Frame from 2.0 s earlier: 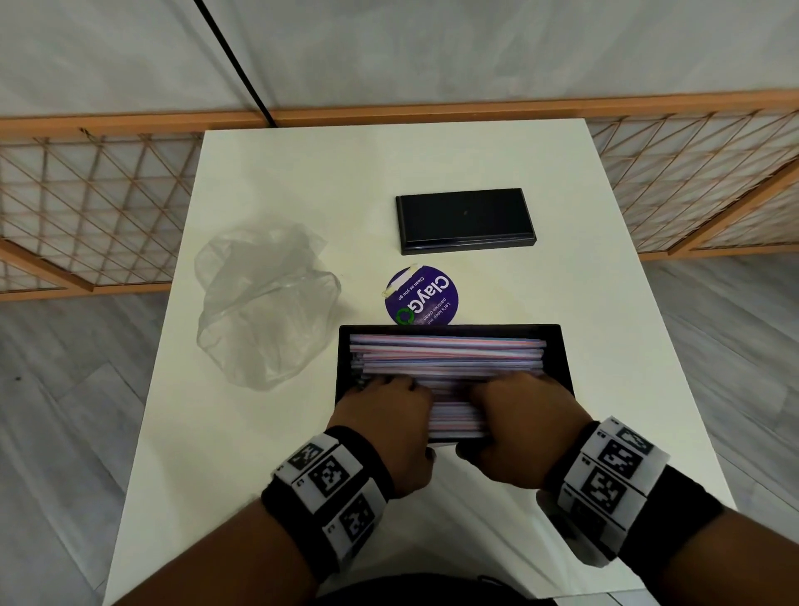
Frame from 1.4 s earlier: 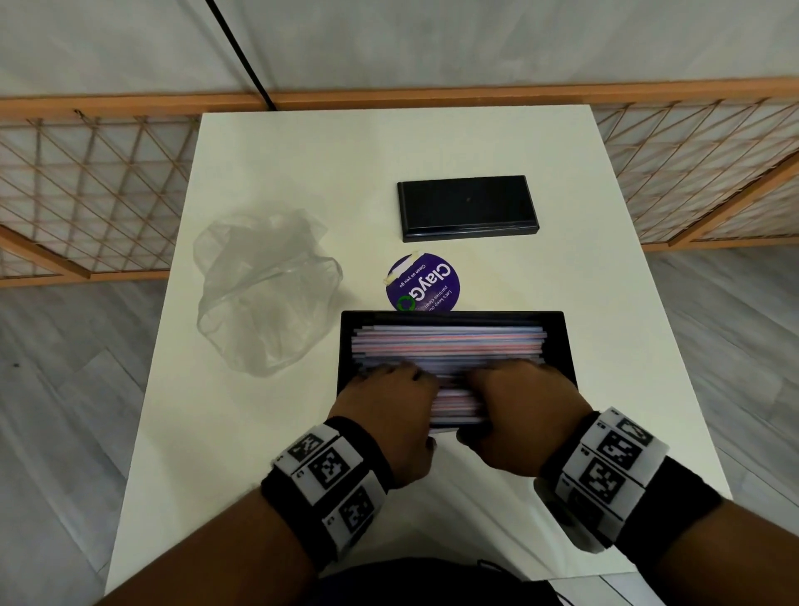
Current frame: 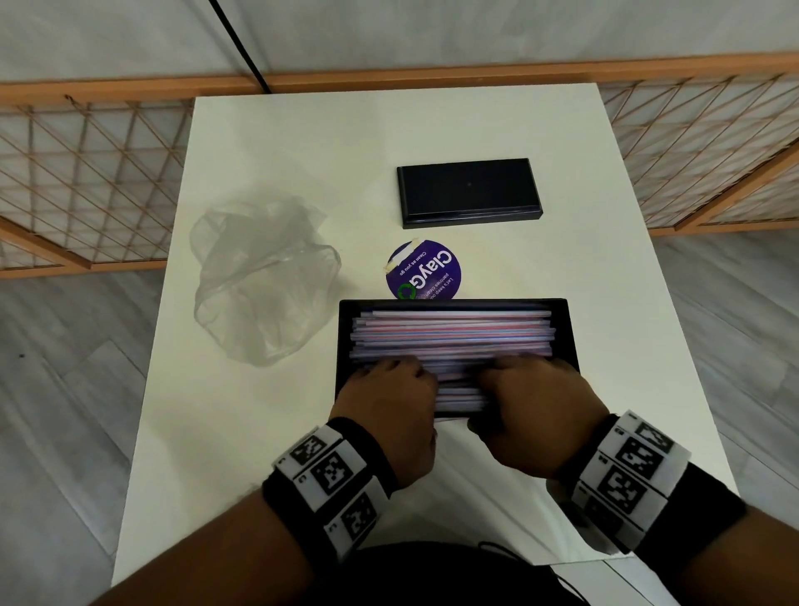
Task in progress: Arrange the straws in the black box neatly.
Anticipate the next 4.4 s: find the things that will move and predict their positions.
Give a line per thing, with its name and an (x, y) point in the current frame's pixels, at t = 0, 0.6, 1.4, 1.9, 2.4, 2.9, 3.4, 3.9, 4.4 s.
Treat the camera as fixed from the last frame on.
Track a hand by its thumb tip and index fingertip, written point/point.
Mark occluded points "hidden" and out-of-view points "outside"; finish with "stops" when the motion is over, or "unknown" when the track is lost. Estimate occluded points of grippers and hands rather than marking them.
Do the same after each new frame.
few loose striped straws: hidden hidden hidden (422, 426) (422, 426) (416, 413) (438, 353) hidden hidden
left hand: (439, 423)/(432, 384) (438, 424)/(430, 399) (415, 414)/(415, 411) (342, 287)/(329, 285) (345, 297)/(376, 308) (347, 295)/(374, 305) (313, 272)/(356, 281) (367, 307)/(375, 298) (366, 294)/(375, 299)
right hand: (473, 423)/(478, 398) (490, 437)/(500, 430) (493, 422)/(492, 423) (433, 439)/(446, 336) (433, 423)/(442, 369) (472, 458)/(472, 449) (485, 372)/(481, 383) (428, 385)/(448, 353) (559, 336)/(552, 353)

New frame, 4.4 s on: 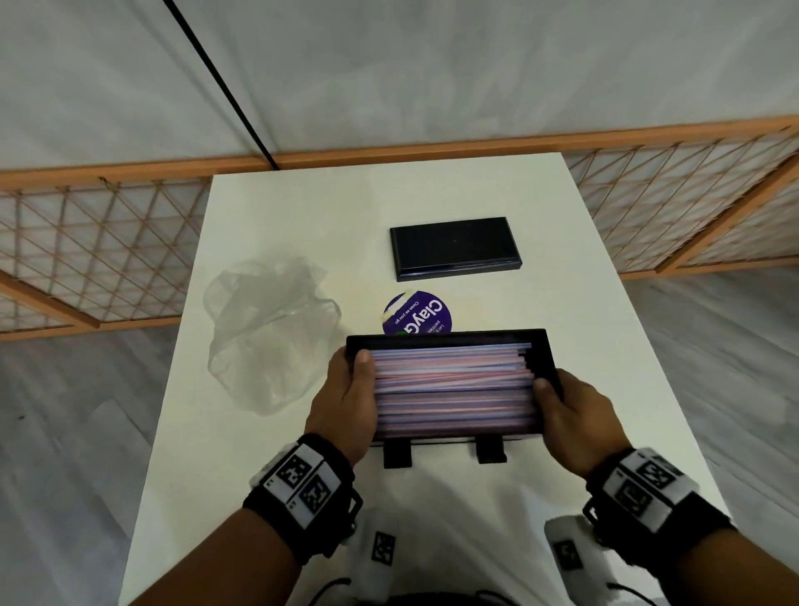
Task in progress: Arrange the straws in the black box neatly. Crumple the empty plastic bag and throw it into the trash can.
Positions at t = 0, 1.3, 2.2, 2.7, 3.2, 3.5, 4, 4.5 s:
black rectangular dispenser box: (452, 387) (440, 371) stops
bunch of striped straws: (452, 389) (429, 371) stops
single striped straw: hidden (416, 438) (418, 438) (414, 382) hidden hidden hidden hidden
left hand: (364, 341)/(372, 346) (314, 410)/(332, 402) (369, 455)/(372, 452) (314, 407)/(328, 405) (308, 362)/(315, 372) (344, 359)/(348, 371) (388, 352)/(393, 361) (422, 348)/(417, 369)
right hand: (538, 373)/(535, 390) (501, 387)/(517, 393) (459, 443)/(453, 440) (472, 424)/(473, 413) (454, 390)/(462, 393) (457, 387)/(460, 399) (459, 363)/(461, 374) (447, 351)/(448, 356)

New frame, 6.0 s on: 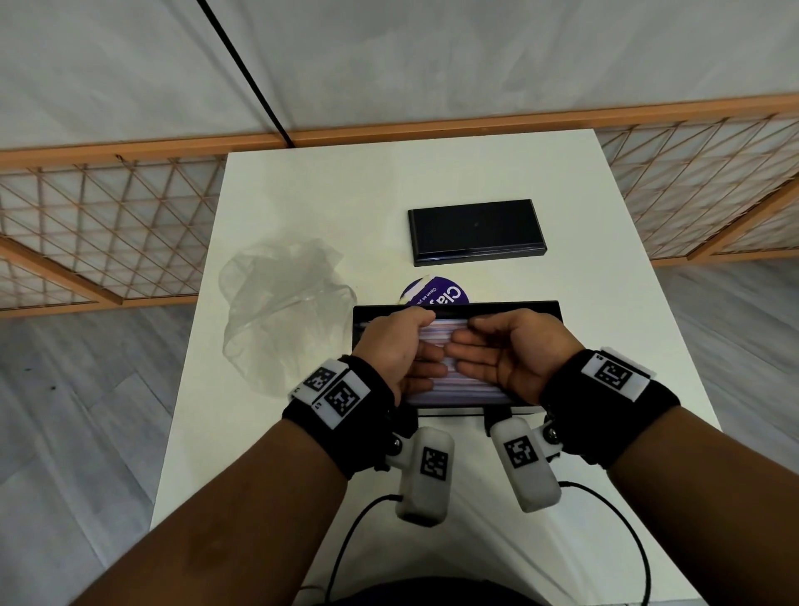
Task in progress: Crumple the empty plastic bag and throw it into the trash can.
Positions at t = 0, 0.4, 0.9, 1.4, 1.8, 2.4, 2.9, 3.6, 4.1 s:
clear plastic bag: (286, 314) (286, 314) (315, 295) (382, 216) (413, 268) (446, 281) (357, 315) (141, 405) (212, 515)
left hand: (435, 312)/(440, 332) (293, 304)/(265, 281) (298, 271)/(301, 269) (424, 304)/(454, 294) (484, 333)/(440, 186) (481, 333)/(432, 250) (408, 335)/(380, 315) (284, 399)/(226, 337) (309, 456)/(268, 438)
right hand: (472, 327)/(461, 328) (506, 276)/(498, 282) (487, 270)/(496, 246) (437, 265)/(461, 212) (439, 292)/(436, 289) (451, 251)/(445, 273) (357, 339)/(368, 319) (200, 404)/(241, 422) (233, 512)/(252, 471)

